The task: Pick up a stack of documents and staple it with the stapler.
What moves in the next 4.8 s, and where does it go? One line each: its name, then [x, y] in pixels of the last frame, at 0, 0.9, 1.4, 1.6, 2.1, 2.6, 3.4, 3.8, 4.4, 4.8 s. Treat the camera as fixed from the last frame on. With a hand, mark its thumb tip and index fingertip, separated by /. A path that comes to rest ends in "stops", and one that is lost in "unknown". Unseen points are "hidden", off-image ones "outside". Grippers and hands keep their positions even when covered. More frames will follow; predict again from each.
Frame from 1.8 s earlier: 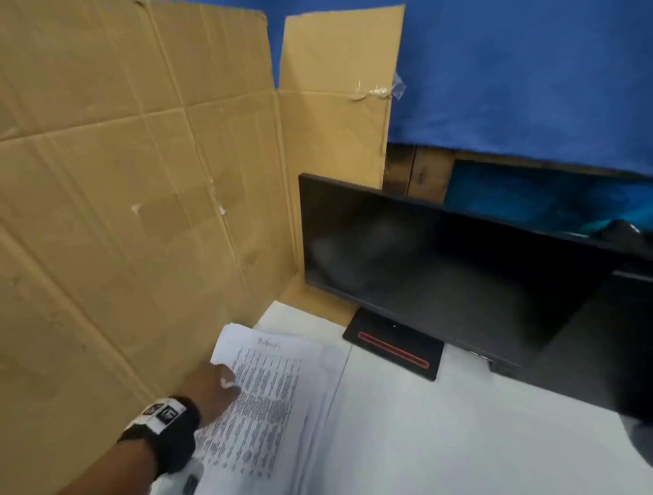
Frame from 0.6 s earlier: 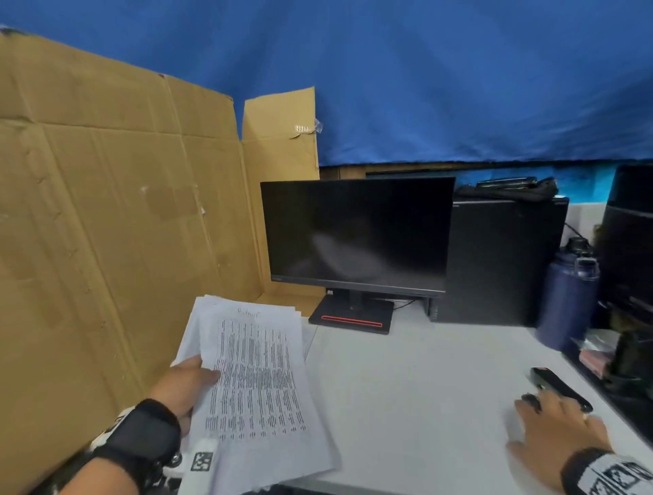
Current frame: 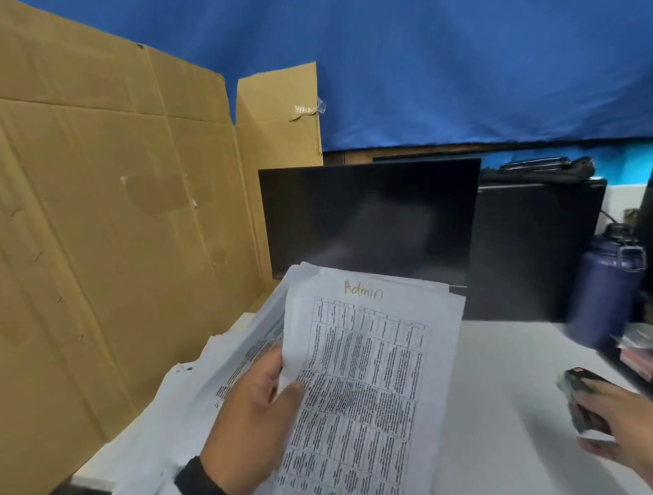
printed document stack labeled Admin: [357, 403] [487, 452] [394, 472] [377, 474] outside outside outside outside outside outside
small black staple remover: [587, 410] [647, 463] outside [558, 379] [350, 258] [403, 423] [458, 447] [451, 454] [453, 453] [445, 467]
left hand: [300, 382]/[325, 348] [415, 388]/[372, 317] [324, 366]/[334, 364] [311, 363]/[321, 362] [292, 353]/[307, 356] [358, 384]/[370, 389] [417, 409]/[434, 415] [413, 416]/[427, 419] [421, 426]/[436, 433] [424, 427]/[426, 451]
right hand: [567, 403]/[553, 391] [588, 424]/[559, 363] [597, 353]/[599, 381] unknown

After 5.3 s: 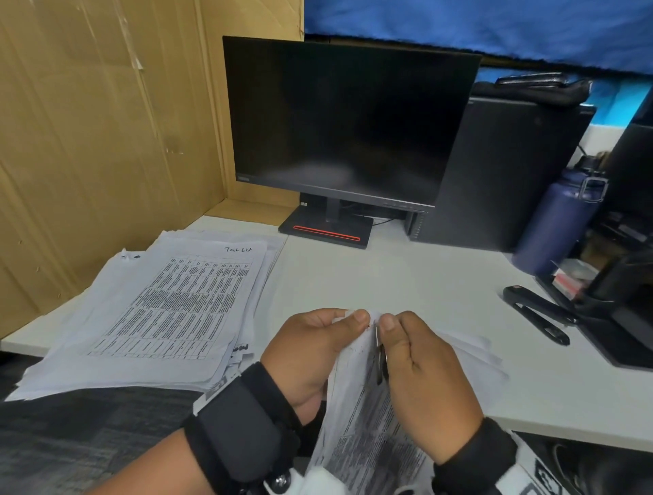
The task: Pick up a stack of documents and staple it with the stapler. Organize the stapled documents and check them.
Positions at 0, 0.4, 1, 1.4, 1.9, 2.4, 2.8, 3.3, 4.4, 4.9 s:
printed document stack labeled Admin: [375, 429] [375, 426] [381, 430] [380, 431] [394, 412] [374, 386] [364, 315] [458, 227] [472, 247] [468, 246]
small black staple remover: [381, 355] [387, 332] [388, 332] [388, 337] [404, 312] [493, 340] [503, 350] [525, 370] hidden hidden
left hand: [369, 316]/[375, 325] [363, 315]/[369, 322] [372, 314]/[388, 323] [374, 325]/[389, 333] [334, 313]/[363, 329] [318, 275]/[310, 276] [315, 184]/[342, 188] [359, 219]/[370, 201] [251, 402]/[264, 377] [348, 480]/[348, 488]
right hand: [391, 321]/[391, 354] [361, 330]/[390, 336] [367, 334]/[389, 334] [371, 334]/[387, 335] [388, 313]/[407, 317] [477, 339]/[493, 352] [442, 299]/[446, 268] [515, 243]/[507, 237] [538, 271]/[552, 239] [542, 273]/[555, 240]

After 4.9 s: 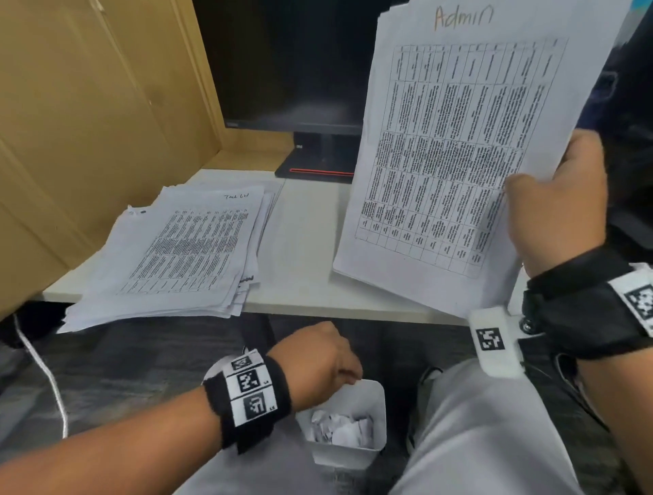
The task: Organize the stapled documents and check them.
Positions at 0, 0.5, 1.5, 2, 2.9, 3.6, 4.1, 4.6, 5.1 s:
printed document stack labeled Admin: [451, 158] [467, 162] [380, 166] [367, 165] [355, 169] [355, 162] [360, 166] [363, 167] [361, 115]
left hand: [352, 377]/[353, 384] [331, 370]/[346, 359] [308, 146]/[320, 137] [310, 178]/[324, 169] [307, 192]/[323, 185] [303, 192]/[314, 177] [305, 194]/[319, 185] [309, 198]/[312, 184] [322, 186]/[308, 169]
right hand: [523, 174]/[537, 139] [532, 179]/[565, 137] [424, 186]/[445, 150] [420, 178]/[420, 157] [312, 50]/[305, 16] [290, 58]/[298, 52] [328, 89]/[323, 74] [320, 25]/[308, 23] [497, 85]/[497, 76]

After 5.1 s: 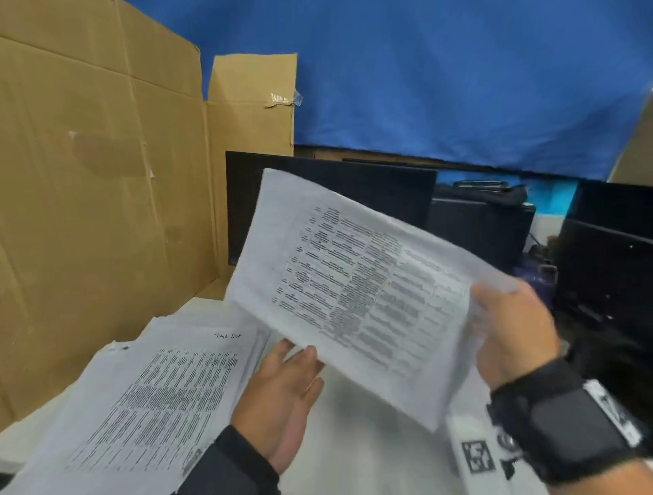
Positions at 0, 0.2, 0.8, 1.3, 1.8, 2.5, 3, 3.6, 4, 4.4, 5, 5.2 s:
printed document stack labeled Admin: [362, 293] [336, 321] [386, 348] [366, 355] [371, 365] [380, 358] [415, 400] [385, 438] [339, 433] [340, 455] [362, 461] [370, 483]
black stapler with orange tab: [530, 395] [530, 395] [530, 395] [530, 395] [530, 395] [530, 395] [530, 395] [530, 395] [530, 395] [526, 401] [538, 354] [550, 390]
left hand: [325, 358]/[311, 333] [281, 346]/[293, 332] [304, 341]/[320, 317] [297, 359]/[301, 337] [305, 369]/[311, 353] [324, 383]/[332, 377] [354, 417]/[354, 411] [316, 367]/[333, 370] [291, 351]/[306, 363] [306, 366]/[303, 373] [320, 388]/[323, 418] [342, 405]/[326, 440]
right hand: [474, 289]/[473, 284] [435, 371]/[426, 352] [444, 371]/[439, 341] [428, 396]/[424, 350] [428, 385]/[420, 361] [437, 372]/[428, 350] [492, 342]/[480, 332] [449, 363]/[434, 354] [499, 390]/[499, 392] [522, 386]/[539, 369] [531, 356]/[524, 348] [514, 333]/[504, 342]

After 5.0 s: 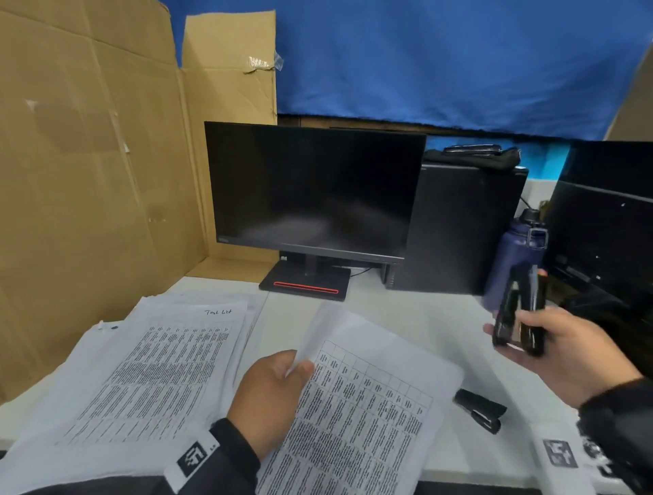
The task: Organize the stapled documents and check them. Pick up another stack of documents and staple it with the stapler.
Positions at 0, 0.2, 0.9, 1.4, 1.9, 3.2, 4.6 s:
printed document stack labeled Admin: [352, 424] [381, 443] [414, 483] outside [390, 439] [344, 357] [344, 357]
printed document stack labeled Task List: [158, 376] [158, 376] [158, 376] [158, 376] [158, 376] [173, 379] [248, 265]
black stapler with orange tab: [521, 309] [532, 338] [517, 387] [507, 394] [528, 373] hidden hidden
left hand: [308, 357]/[311, 384] [329, 372]/[314, 405] [363, 400]/[345, 427] [381, 425]/[384, 438] [312, 354]/[323, 368] [142, 347]/[128, 340] [174, 270]/[130, 198]
right hand: [517, 316]/[511, 309] [499, 292]/[489, 302] [481, 329]/[436, 321] [445, 337]/[442, 349] [490, 355]/[507, 367] [430, 377]/[439, 348] [345, 150]/[354, 163]

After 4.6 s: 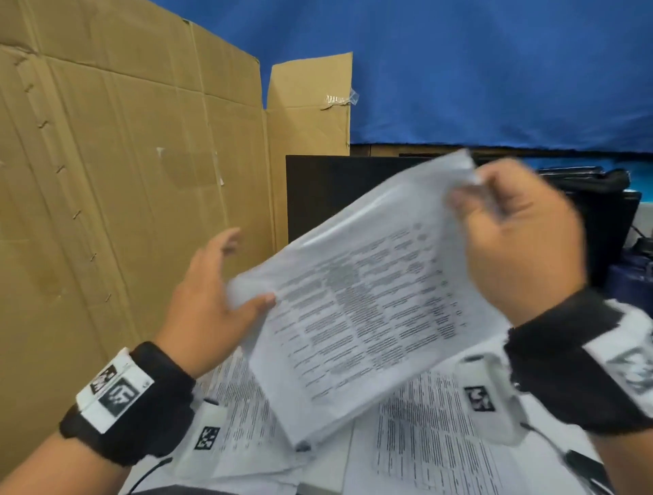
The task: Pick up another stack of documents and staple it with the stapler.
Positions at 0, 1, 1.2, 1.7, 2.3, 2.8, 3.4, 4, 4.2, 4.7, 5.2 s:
printed document stack labeled Task List: [362, 301] outside outside outside outside outside outside outside outside outside outside
small black staple remover: hidden hidden hidden [611, 453] outside outside outside outside outside outside outside
left hand: [275, 297]/[242, 231] [419, 398]/[428, 404] [401, 403]/[415, 399] [384, 412]/[395, 417] [467, 465]/[475, 456] [458, 451]/[476, 465] [470, 462]/[481, 472] [476, 448]/[470, 469] [466, 439]/[446, 472] [462, 448]/[458, 473] [457, 455]/[477, 473]
right hand: [459, 187]/[466, 200] [517, 367]/[509, 372] [574, 472]/[546, 459] [586, 458]/[579, 426] outside/[513, 470] outside outside/[496, 493] outside/[490, 468] outside/[486, 471] outside/[483, 473] outside/[480, 474]

